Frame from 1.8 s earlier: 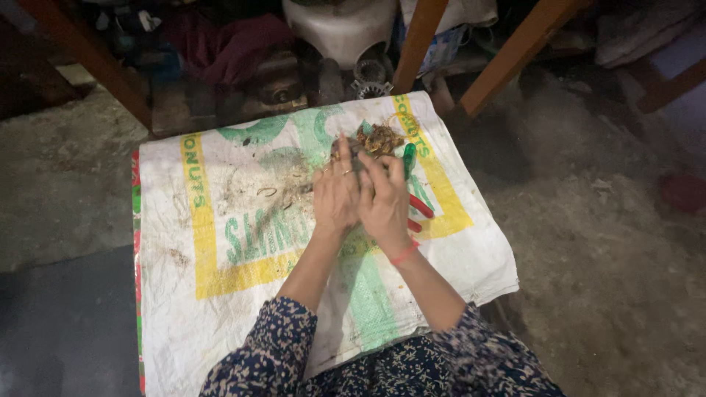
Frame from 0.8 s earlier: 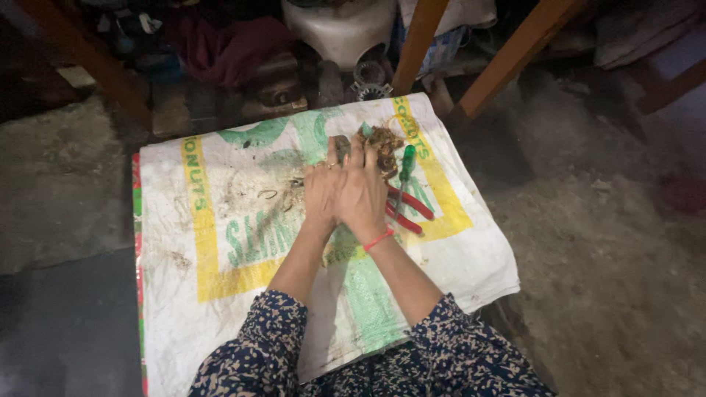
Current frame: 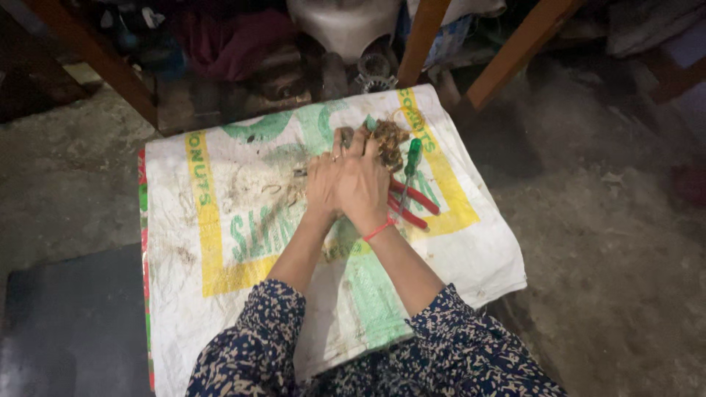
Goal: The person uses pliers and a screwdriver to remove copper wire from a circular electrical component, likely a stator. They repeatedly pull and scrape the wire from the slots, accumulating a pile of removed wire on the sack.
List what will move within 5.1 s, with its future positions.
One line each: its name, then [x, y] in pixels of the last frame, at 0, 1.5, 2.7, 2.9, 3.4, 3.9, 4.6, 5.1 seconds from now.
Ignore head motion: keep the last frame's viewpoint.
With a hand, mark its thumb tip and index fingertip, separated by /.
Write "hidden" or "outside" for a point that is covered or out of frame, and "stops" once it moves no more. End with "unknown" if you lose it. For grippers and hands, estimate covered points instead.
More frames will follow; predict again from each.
round metal stator with copper windings: [346, 152] [350, 173] [354, 180] [354, 182] [353, 178] [356, 181] [361, 179] [353, 178]
small gray-green piece of sandpaper: hidden [400, 182] [363, 153] [363, 156] [356, 146] [361, 149] [360, 137] [365, 159]
left hand: [358, 176]/[349, 143] [373, 200]/[323, 140] [375, 201]/[337, 152] [375, 205]/[327, 154] [369, 205]/[327, 150] [367, 209]/[334, 150] stops
right hand: [338, 161]/[347, 133] [398, 188]/[397, 169] [351, 156]/[360, 158] [347, 161]/[360, 158] [343, 147]/[361, 156] [347, 149]/[368, 159] [347, 141]/[370, 147] [349, 157]/[371, 169]

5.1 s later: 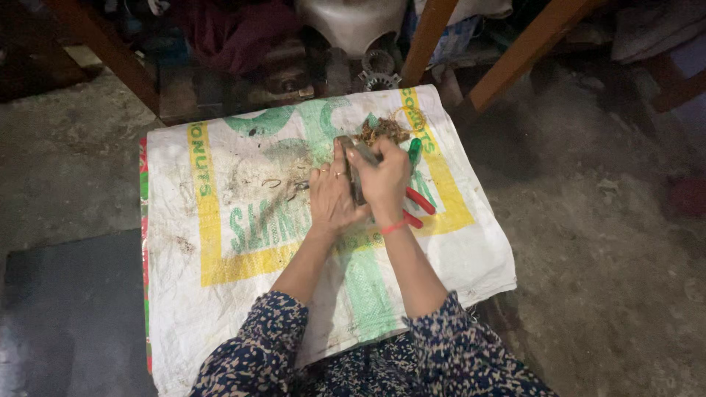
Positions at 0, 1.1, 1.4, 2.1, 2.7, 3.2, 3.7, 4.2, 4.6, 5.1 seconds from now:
round metal stator with copper windings: [352, 173] [327, 170] [329, 172] [325, 167] [295, 139] [316, 183] [324, 185] stops
small gray-green piece of sandpaper: [365, 156] [362, 190] [360, 198] [357, 199] [361, 197] [365, 196] [364, 195] [367, 196] [362, 190] hidden
left hand: [367, 204]/[334, 144] [341, 206]/[320, 155] [340, 172]/[312, 167] [326, 164]/[312, 153] [302, 153]/[294, 134] [331, 210]/[340, 184] [345, 208]/[309, 160] [354, 218]/[295, 159] [353, 209]/[298, 161] [333, 182]/[312, 152]
right hand: [350, 152]/[371, 165] [364, 197]/[367, 186] [366, 201]/[365, 189] [364, 200]/[367, 191] [365, 198]/[369, 188] [371, 196]/[373, 188] [371, 195]/[372, 185] [366, 191]/[373, 179] [349, 183]/[365, 180] [357, 190]/[362, 189]

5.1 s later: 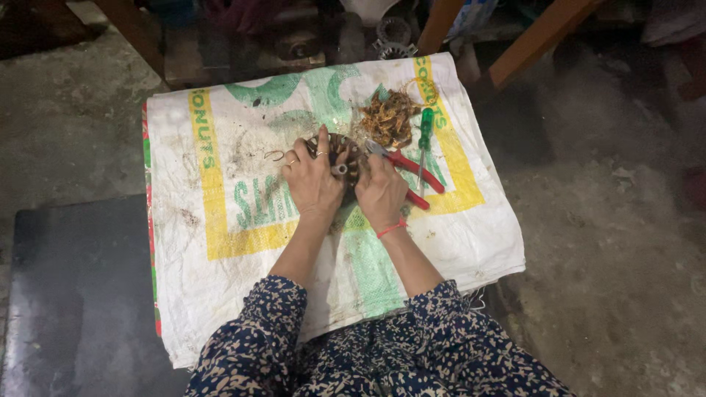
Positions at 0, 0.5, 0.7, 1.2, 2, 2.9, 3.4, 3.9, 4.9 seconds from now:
right hand: [364, 167]/[369, 166] [367, 170]/[372, 171] [367, 162]/[370, 160] [383, 164]/[387, 164] [359, 174]/[374, 149] [365, 159]/[370, 160] [364, 150]/[367, 150] [361, 152]/[366, 152] [369, 170]/[369, 170]

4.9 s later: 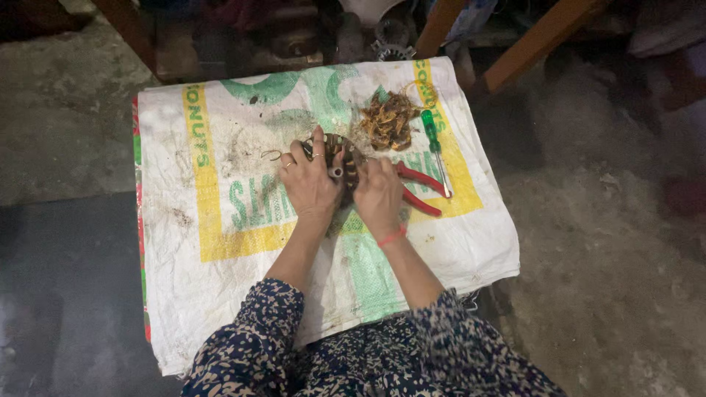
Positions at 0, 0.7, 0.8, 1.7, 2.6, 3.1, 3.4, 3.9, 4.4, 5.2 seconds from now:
left hand: [339, 154]/[316, 129] [338, 153]/[315, 128] [338, 153]/[316, 127] [333, 151]/[316, 123] [333, 156]/[307, 126] [335, 162]/[318, 119] [338, 150]/[319, 123] [335, 175]/[322, 122] [337, 155]/[317, 122] [341, 154]/[315, 120]
right hand: [364, 171]/[364, 171] [362, 162]/[363, 159] [359, 152]/[360, 151] [357, 177]/[360, 178] [358, 154]/[359, 149] [358, 166]/[355, 154] [353, 148]/[350, 143] [359, 161]/[355, 152] [355, 146]/[351, 141] [361, 173]/[357, 167]

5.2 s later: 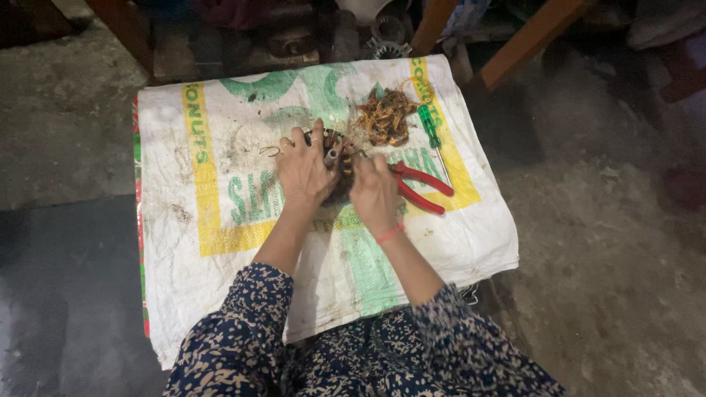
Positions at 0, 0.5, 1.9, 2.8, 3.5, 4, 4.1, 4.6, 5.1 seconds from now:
small gray-green piece of sandpaper: hidden hidden hidden hidden [376, 181] [381, 178] [378, 164] [361, 178] hidden
left hand: [340, 153]/[313, 119] [329, 147]/[297, 125] [335, 179]/[317, 137] [328, 156]/[303, 138] [322, 149]/[293, 134] [325, 148]/[293, 130] [329, 148]/[296, 128] [329, 150]/[299, 130] [325, 154]/[294, 136]
right hand: [360, 171]/[356, 165] [358, 196]/[356, 187] [360, 170]/[360, 167] [359, 182]/[359, 180] [366, 180]/[372, 178] [378, 180]/[380, 164] [378, 165]/[378, 151] [361, 176]/[360, 163] [356, 183]/[355, 174]

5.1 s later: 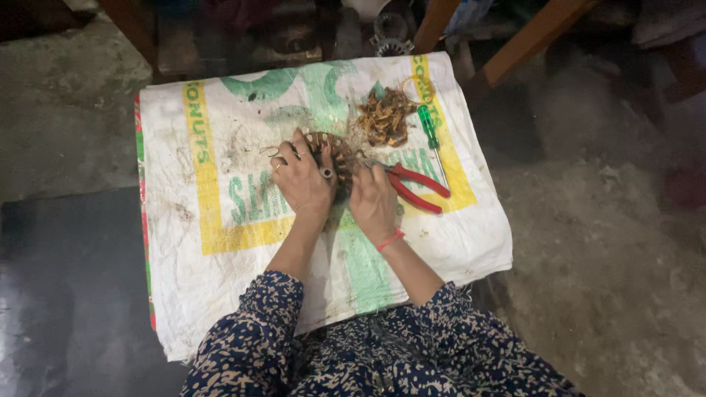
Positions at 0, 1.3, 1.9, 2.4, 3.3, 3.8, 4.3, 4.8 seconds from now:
small gray-green piece of sandpaper: hidden hidden hidden hidden hidden hidden [374, 186] [368, 171]
right hand: [357, 179]/[356, 169] [359, 169]/[356, 160] [357, 160]/[355, 147] [357, 158]/[354, 150] [362, 191]/[358, 181] [361, 172]/[360, 159] [368, 183]/[368, 176] [363, 175]/[362, 168]

